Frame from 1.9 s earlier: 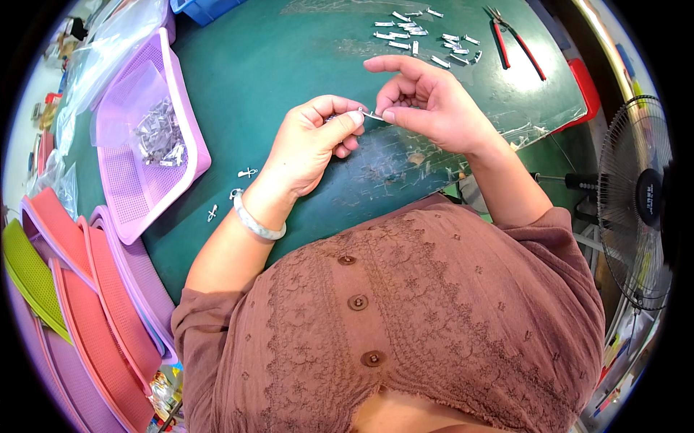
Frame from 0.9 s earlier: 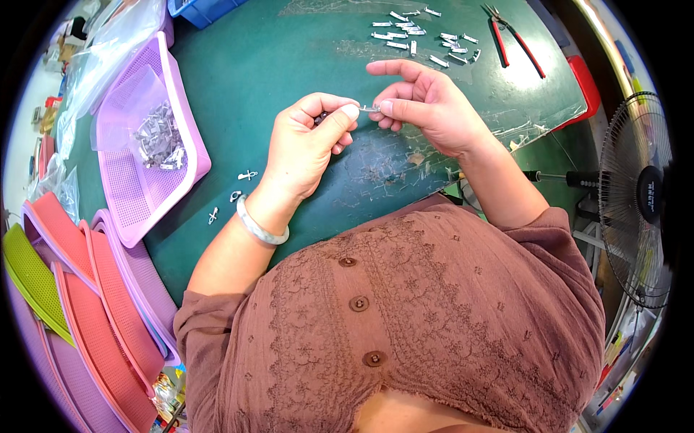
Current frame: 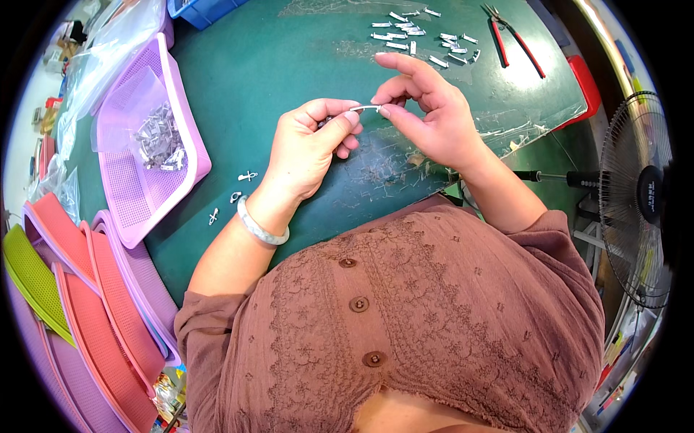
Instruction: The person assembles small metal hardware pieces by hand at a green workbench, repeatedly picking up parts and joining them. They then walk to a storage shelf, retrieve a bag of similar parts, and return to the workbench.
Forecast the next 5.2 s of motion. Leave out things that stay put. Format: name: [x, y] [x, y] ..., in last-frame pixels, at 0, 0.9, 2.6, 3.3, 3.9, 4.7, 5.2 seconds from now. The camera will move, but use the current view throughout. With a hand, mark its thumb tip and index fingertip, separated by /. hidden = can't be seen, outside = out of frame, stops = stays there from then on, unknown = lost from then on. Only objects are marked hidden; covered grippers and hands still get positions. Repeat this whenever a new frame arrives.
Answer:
small silver metal bar: [365, 107] [390, 103] hidden hidden hidden hidden hidden
small silver metal bar: hidden [328, 127] [367, 111] [367, 108] [366, 109] hidden hidden
small handful of metal pieces: [324, 121] [337, 121] [323, 119] [325, 121] [328, 121] [286, 123] hidden
left hand: [353, 113]/[359, 108] [328, 105]/[340, 96] [352, 112]/[357, 107] [355, 116]/[360, 107] [360, 118]/[363, 106] [289, 93]/[300, 86] [124, 108]/[131, 107]
right hand: [390, 109]/[380, 60] [403, 108]/[390, 68] [385, 108]/[374, 72] [393, 111]/[383, 59] [394, 110]/[383, 69] [400, 111]/[384, 90] [409, 104]/[391, 85]

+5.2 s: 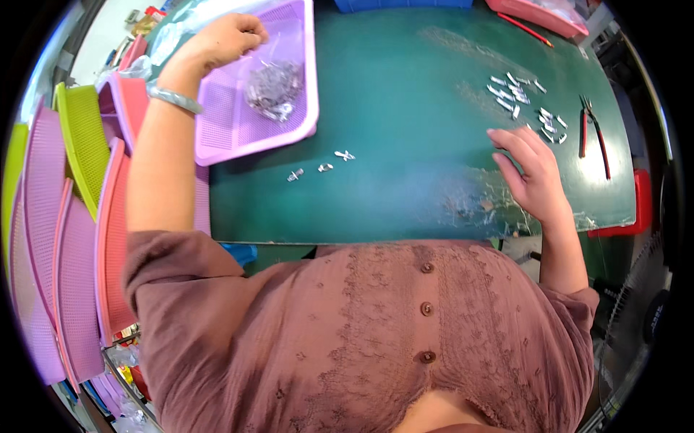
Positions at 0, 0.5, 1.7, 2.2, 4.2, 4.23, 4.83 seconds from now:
bunch of small silver metal bars: [524, 105] [524, 105] hidden hidden [484, 89] [483, 89] [482, 76]
left hand: [258, 42]/[263, 44] [235, 24]/[246, 17] [482, 88]/[485, 82] [476, 72]/[478, 78] [480, 64]/[496, 81] [480, 64]/[496, 81] [481, 50]/[492, 60]
right hand: [503, 157]/[497, 136] [450, 380]/[406, 392] [485, 104]/[485, 76] [492, 87]/[498, 84] [533, 124]/[529, 117] [533, 124]/[529, 117] [516, 62]/[506, 51]

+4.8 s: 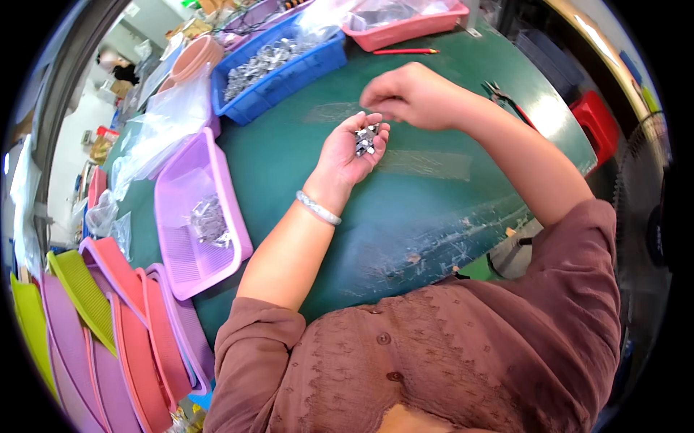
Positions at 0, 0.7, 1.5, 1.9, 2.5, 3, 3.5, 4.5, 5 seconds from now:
clear plastic bag of metal parts: [206, 218] [206, 218] [206, 218] [206, 218] [206, 218] [206, 218] [206, 218] [172, 294] outside
bunch of small silver metal bars: [365, 140] [225, 71] hidden hidden hidden hidden hidden hidden hidden
left hand: [360, 110]/[374, 113] [220, 60]/[225, 60] [206, 48]/[216, 52] [264, 302]/[255, 285] [262, 315]/[242, 302] [263, 317]/[239, 305] [187, 196]/[134, 192] [63, 281]/[68, 263] outside
right hand: [384, 111]/[373, 106] [472, 198]/[469, 191] [472, 190]/[468, 185] [473, 175]/[466, 165] [486, 184]/[481, 175] [454, 203]/[445, 190] [337, 259]/[316, 251] [277, 276]/[266, 269] [258, 273]/[252, 270]

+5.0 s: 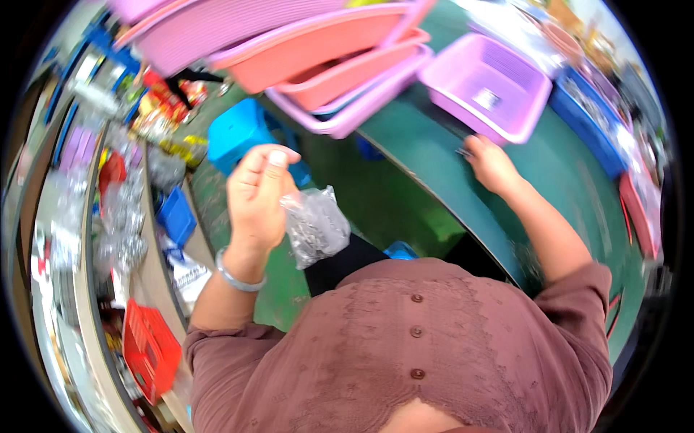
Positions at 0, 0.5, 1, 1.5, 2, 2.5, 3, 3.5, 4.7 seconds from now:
clear plastic bag of metal parts: [316, 227] [282, 222] [231, 278] [188, 285] [177, 242] [148, 166] [148, 99] [142, 73] [153, 31]
left hand: [277, 151]/[292, 158] [273, 188]/[269, 190] [213, 237]/[206, 261] [172, 268]/[182, 289] [163, 238]/[165, 251] [141, 155]/[140, 160] [144, 89]/[145, 95] [136, 65]/[137, 67] [148, 25]/[148, 26]
right hand: [471, 156]/[471, 150] [478, 154]/[477, 152] [416, 181]/[412, 177] [265, 184]/[261, 184] [232, 148]/[231, 149] [174, 124]/[174, 126] [233, 122]/[235, 124] [193, 64]/[192, 64] [237, 18]/[237, 18]

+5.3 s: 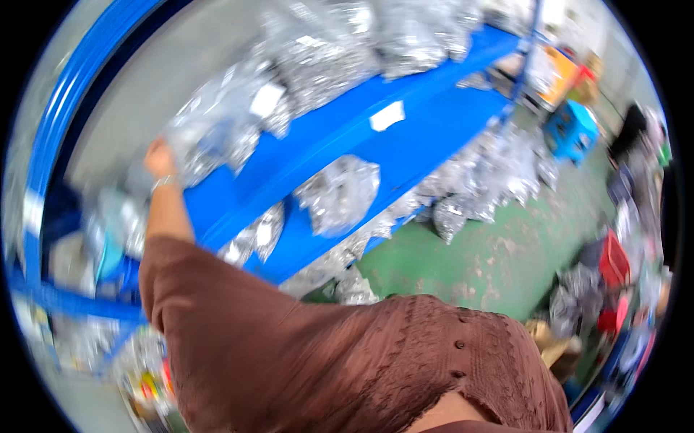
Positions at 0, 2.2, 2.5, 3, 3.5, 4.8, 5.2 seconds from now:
right hand: [514, 318]/[513, 321] outside unknown

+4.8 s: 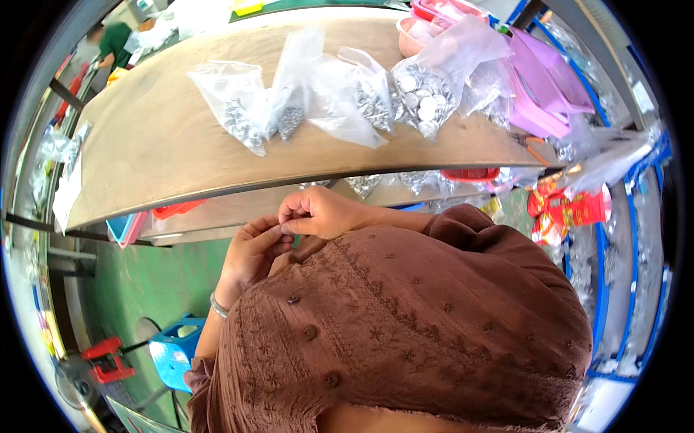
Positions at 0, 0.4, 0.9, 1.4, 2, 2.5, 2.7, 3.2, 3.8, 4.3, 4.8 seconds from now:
ring-shaped metal piece: hidden [258, 228] [259, 195] [267, 199] hidden hidden hidden hidden hidden hidden hidden
left hand: [278, 227]/[287, 219] [244, 226]/[259, 218] [247, 190]/[273, 183] [258, 198]/[279, 185] [266, 195]/[291, 194] [286, 206]/[305, 190] [298, 196]/[317, 183] [312, 173]/[327, 185] [276, 126]/[267, 115] [304, 96]/[268, 81] [247, 82]/[245, 100]
right hand: [288, 230]/[288, 229] [277, 223]/[264, 210] [325, 165]/[294, 157] [316, 181]/[294, 161] [277, 213]/[255, 196] [305, 205]/[303, 200] [320, 192]/[316, 189] [332, 174]/[322, 176] [360, 144]/[361, 138] [396, 117]/[396, 110] [326, 151]/[331, 148]

